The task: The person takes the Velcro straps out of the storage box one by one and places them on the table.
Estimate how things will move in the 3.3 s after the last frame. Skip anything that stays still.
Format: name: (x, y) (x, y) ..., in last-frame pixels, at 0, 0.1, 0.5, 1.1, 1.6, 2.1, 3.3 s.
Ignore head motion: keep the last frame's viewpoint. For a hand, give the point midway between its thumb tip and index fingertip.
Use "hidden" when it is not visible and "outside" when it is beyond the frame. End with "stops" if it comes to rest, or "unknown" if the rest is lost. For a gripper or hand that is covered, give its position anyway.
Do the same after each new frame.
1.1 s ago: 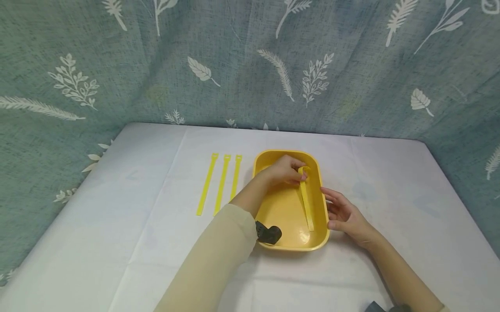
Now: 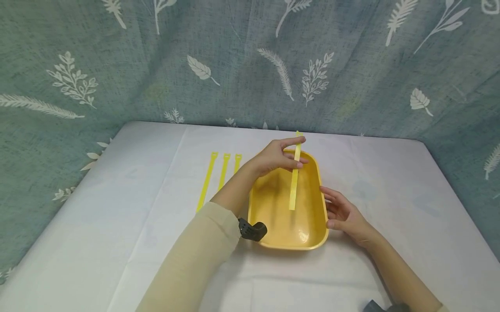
yellow Velcro strap: (295, 173) (295, 171) (288, 166) (260, 163) (234, 167) (205, 165) (186, 175)
left hand: (295, 152) (294, 150) (287, 146) (257, 142) (231, 146) (201, 147) (184, 161)

